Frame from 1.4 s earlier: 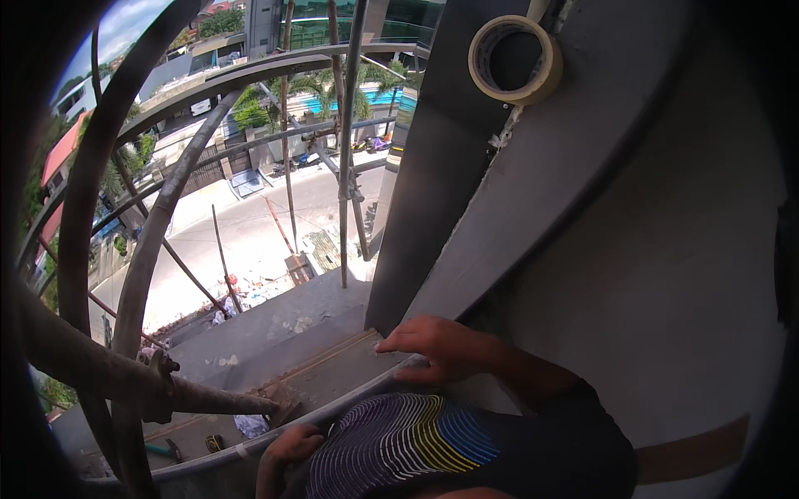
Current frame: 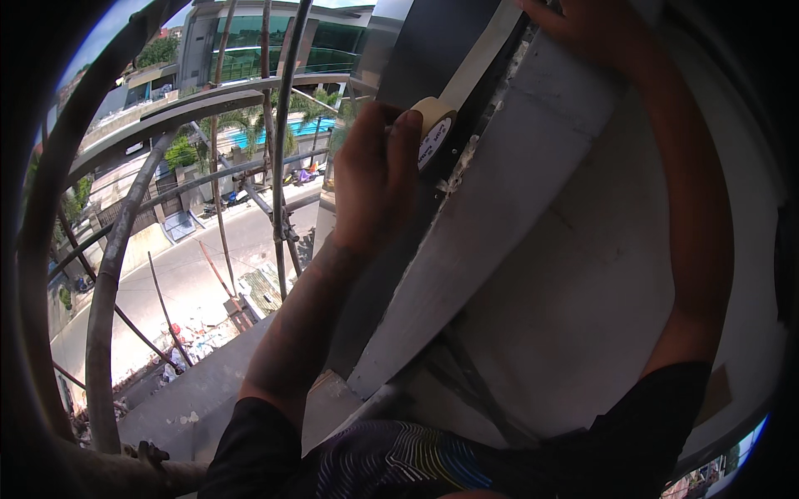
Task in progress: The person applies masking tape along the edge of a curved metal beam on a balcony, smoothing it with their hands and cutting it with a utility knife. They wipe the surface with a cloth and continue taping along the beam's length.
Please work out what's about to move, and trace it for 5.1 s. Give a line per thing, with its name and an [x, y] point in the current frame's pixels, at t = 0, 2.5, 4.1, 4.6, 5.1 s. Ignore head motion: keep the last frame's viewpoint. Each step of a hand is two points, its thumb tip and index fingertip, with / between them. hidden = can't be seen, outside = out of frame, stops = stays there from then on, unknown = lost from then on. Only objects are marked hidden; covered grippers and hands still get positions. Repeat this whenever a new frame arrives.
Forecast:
roll of beige masking tape: [429, 131] [352, 330] [365, 307] [362, 304] [368, 303]
left hand: [412, 115]/[407, 123] [359, 312]/[366, 311] [370, 289]/[384, 292] stops

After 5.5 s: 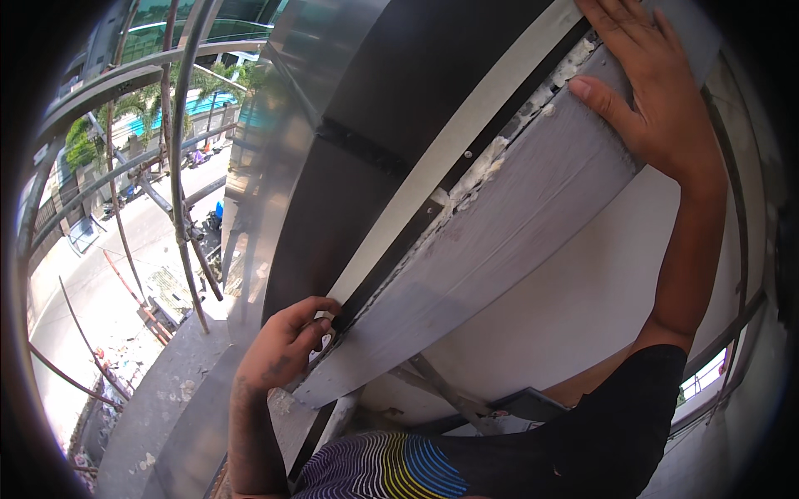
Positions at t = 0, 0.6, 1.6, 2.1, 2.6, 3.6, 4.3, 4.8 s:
roll of beige masking tape: [322, 333] [328, 338] [324, 328] [327, 329] [324, 334] [324, 338] [317, 330] [307, 342]
left hand: [329, 320]/[339, 312] [333, 322]/[344, 316] [330, 319]/[341, 308] [335, 320]/[345, 309] [333, 318]/[343, 306] [334, 313]/[344, 301] [352, 319]/[329, 293] [331, 351]/[299, 316]
right hand: [574, 77]/outside [556, 127]/[584, 20] [572, 112]/[560, 31] [524, 202]/[517, 72] [429, 323]/[410, 201] [399, 386]/[371, 328] [510, 464]/[484, 476] [343, 447]/[334, 447]

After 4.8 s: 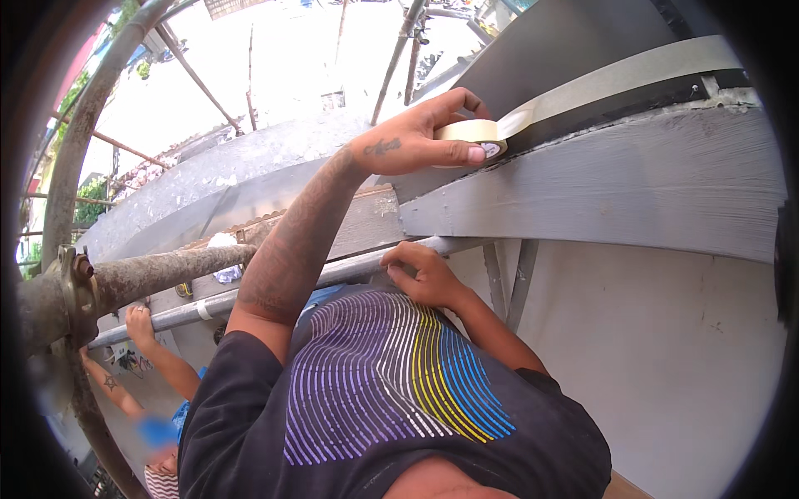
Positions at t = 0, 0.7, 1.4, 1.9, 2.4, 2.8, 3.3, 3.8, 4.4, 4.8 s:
left hand: [489, 160]/[484, 120] [428, 172]/[436, 111] [331, 244]/[314, 227] [330, 286]/[323, 273] [361, 321]/[362, 310] [345, 301]/[348, 293] [346, 275]/[347, 259] [160, 382]/[164, 451] [270, 237]/[259, 220] [291, 225]/[281, 214]
right hand: [394, 273]/[387, 264] [381, 251]/[388, 255] [386, 245]/[392, 245] [383, 230]/[390, 227] [399, 227]/[404, 224] [407, 235]/[408, 233] [402, 251]/[402, 241] [385, 246]/[384, 236] [383, 232]/[384, 225] [389, 230]/[391, 224]

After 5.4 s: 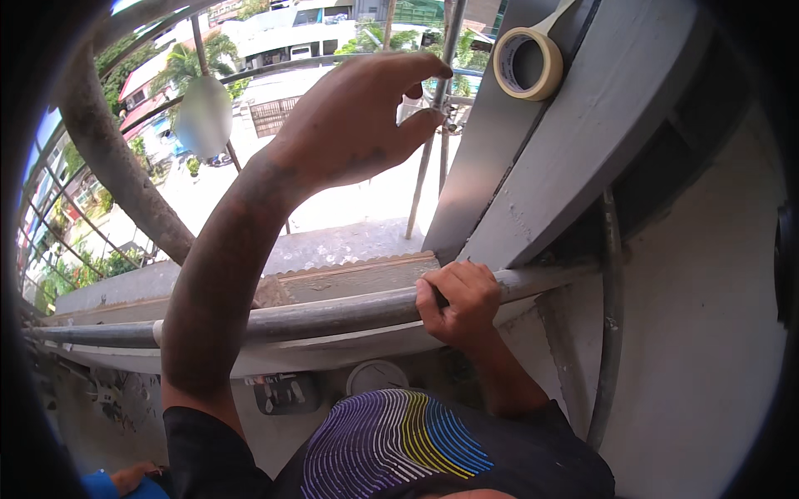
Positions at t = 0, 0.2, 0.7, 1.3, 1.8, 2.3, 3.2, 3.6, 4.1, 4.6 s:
roll of beige masking tape: [527, 64] [527, 64] [520, 59] [499, 35] [509, 43] [489, 120] [444, 194] [453, 196] [462, 201] [457, 213]
left hand: [433, 119]/[442, 77] [501, 46]/[481, 8] [510, 71]/[505, 54] [510, 53]/[509, 20] [523, 75]/[517, 33] [499, 125]/[494, 106] [434, 169]/[435, 199] [444, 178]/[439, 205] [465, 186]/[453, 211] [459, 192]/[445, 219]
right hand: [424, 283]/[430, 286] [436, 294]/[436, 285] unknown

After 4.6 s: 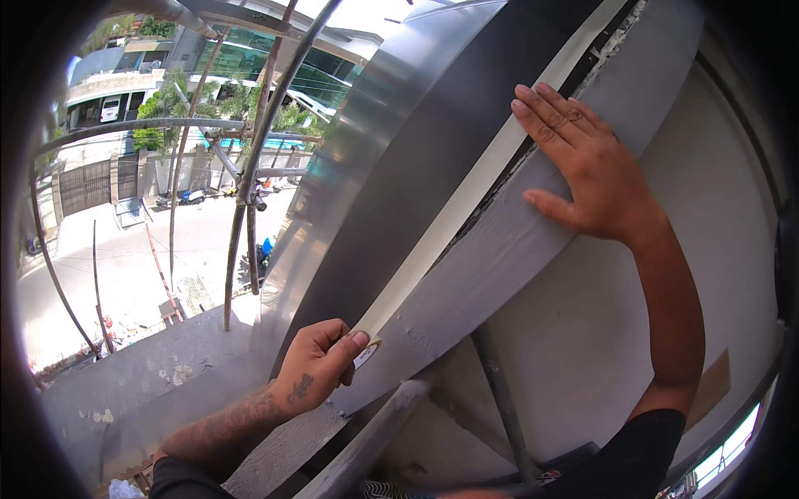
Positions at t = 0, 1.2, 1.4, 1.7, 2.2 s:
roll of beige masking tape: [362, 351] [361, 330] stops
left hand: [363, 333]/[351, 359] [367, 312]/[351, 339] [364, 310]/[351, 337] [368, 312]/[354, 338] [371, 313]/[357, 338]
right hand: [539, 181]/[520, 101] [629, 47]/[608, 9] [630, 49]/[607, 13] [626, 62]/[600, 27] [626, 65]/[592, 27]

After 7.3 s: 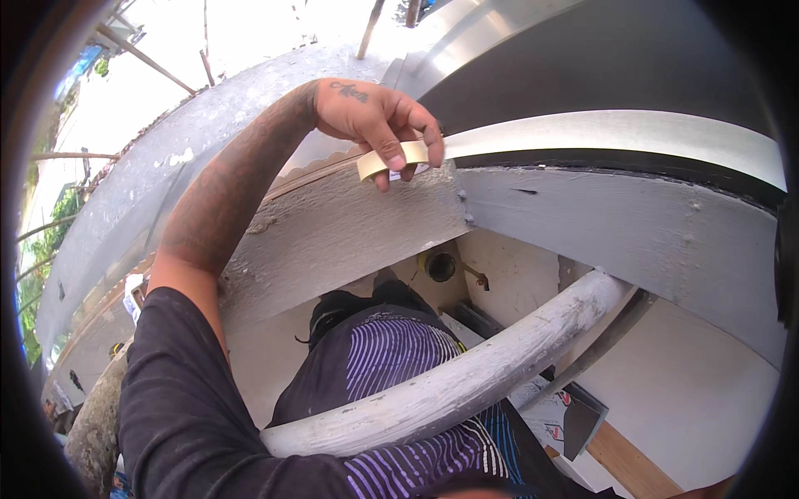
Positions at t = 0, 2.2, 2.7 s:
roll of beige masking tape: [393, 161] [455, 210] [455, 210]
left hand: [408, 168]/[436, 166] [163, 304]/[148, 297] [254, 392]/[244, 395]

